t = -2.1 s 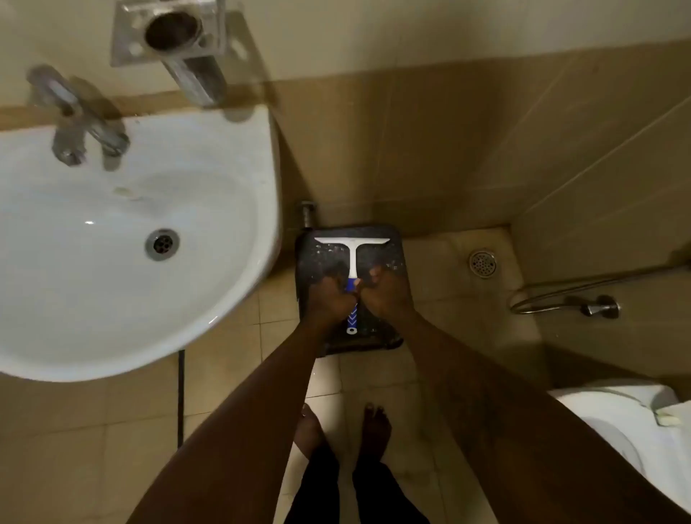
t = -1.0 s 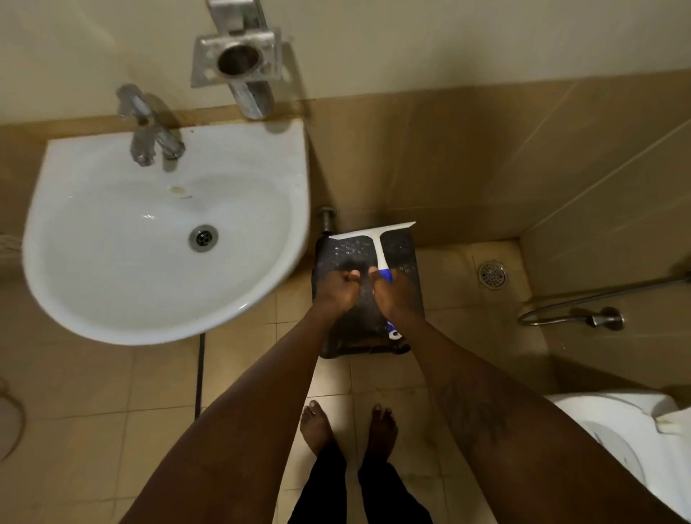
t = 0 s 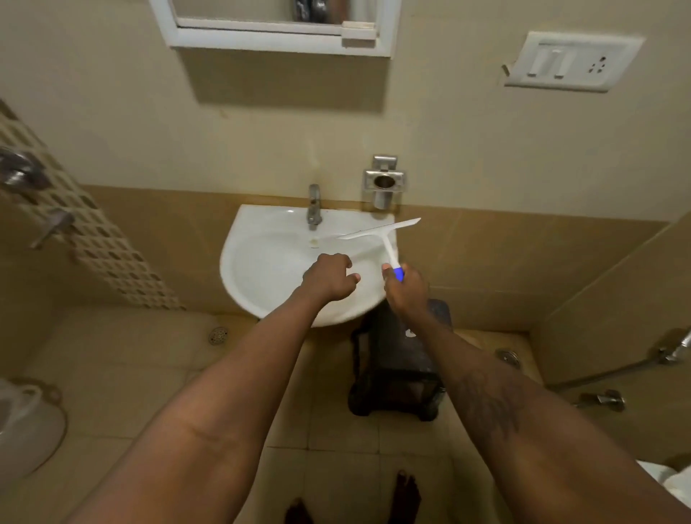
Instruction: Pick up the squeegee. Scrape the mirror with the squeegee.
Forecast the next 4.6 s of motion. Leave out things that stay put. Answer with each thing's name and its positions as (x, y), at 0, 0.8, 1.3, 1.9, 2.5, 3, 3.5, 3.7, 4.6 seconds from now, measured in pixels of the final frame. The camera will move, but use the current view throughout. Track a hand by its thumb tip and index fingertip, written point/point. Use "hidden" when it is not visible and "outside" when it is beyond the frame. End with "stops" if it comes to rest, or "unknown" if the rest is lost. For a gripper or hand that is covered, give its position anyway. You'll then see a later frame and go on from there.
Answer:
white squeegee with blue grip: (391, 252) (315, 177) (276, 83) outside outside outside outside outside outside
left hand: (354, 272)/(344, 261) (271, 201)/(260, 189) (223, 91)/(217, 75) outside outside outside outside outside outside
right hand: (384, 261)/(387, 278) (311, 188)/(316, 208) (266, 93)/(273, 126) outside outside outside outside outside outside

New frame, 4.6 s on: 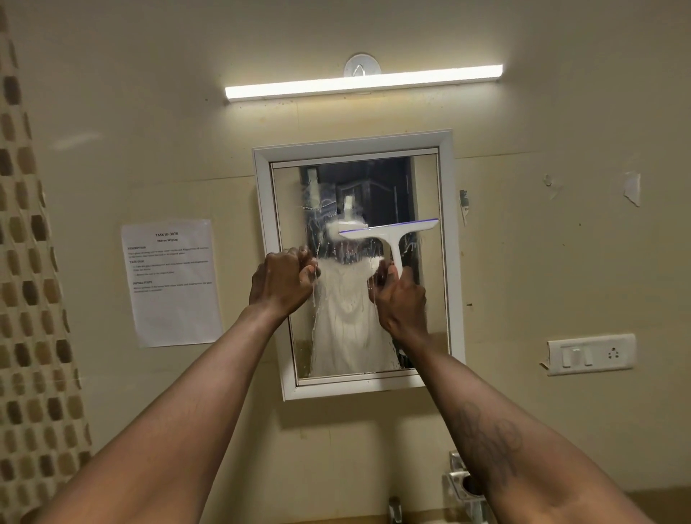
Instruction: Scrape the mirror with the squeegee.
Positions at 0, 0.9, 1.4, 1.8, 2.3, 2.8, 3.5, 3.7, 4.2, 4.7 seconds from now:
white squeegee with blue grip: (396, 251) (371, 198) (349, 185) (346, 185) (345, 209) (345, 243) (343, 284) (336, 240) (320, 187) (324, 185)
left hand: (312, 267)/(311, 265) (296, 251)/(290, 245) (289, 234)/(282, 227) (287, 235)/(281, 229) (283, 247)/(284, 245) (283, 257)/(283, 256) (279, 276)/(279, 271) (273, 256)/(271, 253) (258, 245)/(258, 236) (263, 241)/(262, 231)
right hand: (392, 267)/(394, 275) (367, 211)/(366, 224) (347, 197)/(349, 205) (343, 196)/(345, 206) (342, 224)/(347, 234) (338, 262)/(346, 267) (336, 293)/(347, 297) (331, 252)/(335, 264) (319, 200)/(321, 209) (324, 196)/(327, 204)

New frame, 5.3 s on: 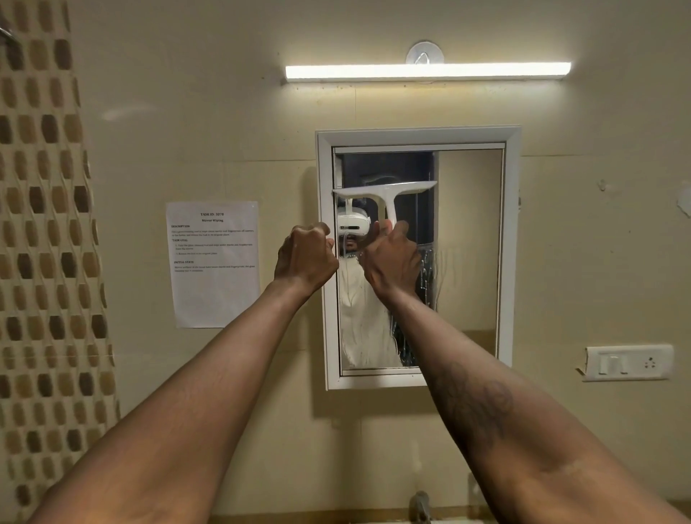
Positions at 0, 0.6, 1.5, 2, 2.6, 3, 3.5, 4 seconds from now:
white squeegee with blue grip: (390, 208) (390, 256) (392, 337) (395, 304) (393, 338) (393, 360) (393, 386) (394, 396)
left hand: (325, 240)/(324, 233) (319, 264)/(321, 256) (313, 321)/(320, 328) (322, 311)/(326, 302) (318, 331)/(321, 337) (326, 338)/(326, 340) (329, 360)/(328, 358) (329, 372)/(330, 368)
right hand: (384, 223)/(389, 234) (387, 275)/(393, 282) (387, 357)/(393, 363) (393, 319)/(401, 318) (388, 358)/(395, 362) (390, 381)/(395, 390) (390, 403)/(394, 417) (395, 411)/(396, 427)

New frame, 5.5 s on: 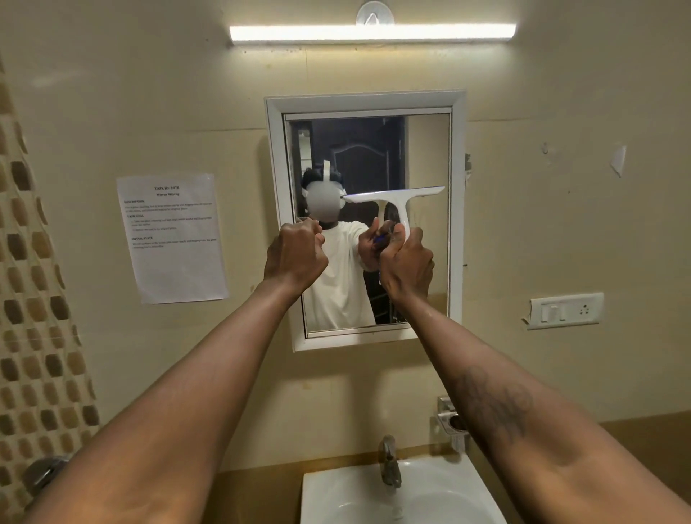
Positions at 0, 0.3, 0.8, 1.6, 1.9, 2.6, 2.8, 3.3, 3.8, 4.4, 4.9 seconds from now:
white squeegee with blue grip: (403, 215) (404, 221) (406, 233) (410, 280) (410, 298) (411, 329) (411, 334) (415, 346) (418, 344) (427, 334) (419, 240)
left hand: (316, 235)/(318, 234) (321, 232)/(322, 231) (330, 244)/(333, 245) (328, 275)/(329, 273) (329, 289)/(326, 284) (331, 309)/(330, 303) (333, 314)/(332, 311) (338, 317)/(336, 315) (338, 321)/(337, 323) (340, 305)/(338, 304) (331, 244)/(330, 240)
right hand: (401, 226)/(404, 238) (404, 230)/(407, 242) (402, 244)/(405, 257) (408, 293)/(409, 306) (407, 309)/(408, 321) (409, 340)/(410, 354) (409, 344)/(410, 360) (413, 353)/(414, 370) (420, 350)/(420, 368) (428, 342)/(427, 359) (420, 250)/(416, 267)

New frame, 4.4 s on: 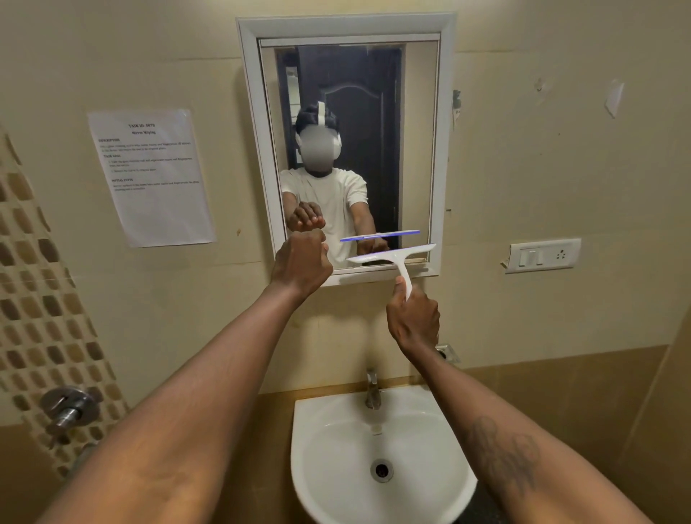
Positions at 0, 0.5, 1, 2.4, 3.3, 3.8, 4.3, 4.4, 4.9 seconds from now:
white squeegee with blue grip: (404, 272) (398, 178) (386, 91) (382, 95) (391, 89) (385, 147) (367, 95) (359, 79) (333, 70)
left hand: (321, 244)/(320, 243) (310, 182)/(310, 178) (299, 126)/(296, 127) (302, 120)/(299, 119) (303, 116)/(299, 114) (308, 135)/(304, 134) (294, 124)/(287, 123) (290, 121)/(282, 121) (265, 111)/(264, 113)
right hand: (404, 278)/(403, 295) (398, 189)/(395, 206) (387, 101)/(386, 117) (376, 108)/(375, 125) (388, 100)/(385, 118) (381, 159)/(380, 179) (358, 109)/(364, 119) (354, 95)/(357, 105) (332, 83)/(336, 93)

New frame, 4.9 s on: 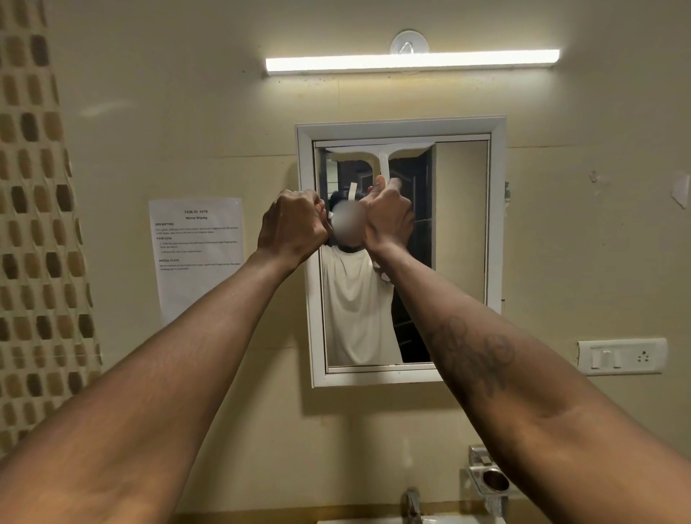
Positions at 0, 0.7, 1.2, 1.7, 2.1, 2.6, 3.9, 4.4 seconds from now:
white squeegee with blue grip: (384, 167) (370, 182) (372, 243) (385, 236) (395, 172) (394, 196) (377, 246) (378, 281)
left hand: (315, 205)/(314, 206) (303, 218)/(305, 216) (299, 239)/(301, 234) (299, 229)/(301, 227) (302, 218)/(304, 217) (309, 224)/(308, 222) (306, 256)/(306, 253) (301, 276)/(302, 271)
right hand: (384, 179)/(386, 187) (366, 198)/(370, 207) (362, 254)/(369, 264) (379, 241)/(382, 255) (394, 181)/(395, 193) (389, 209)/(394, 221) (368, 256)/(377, 267) (371, 295)/(383, 298)

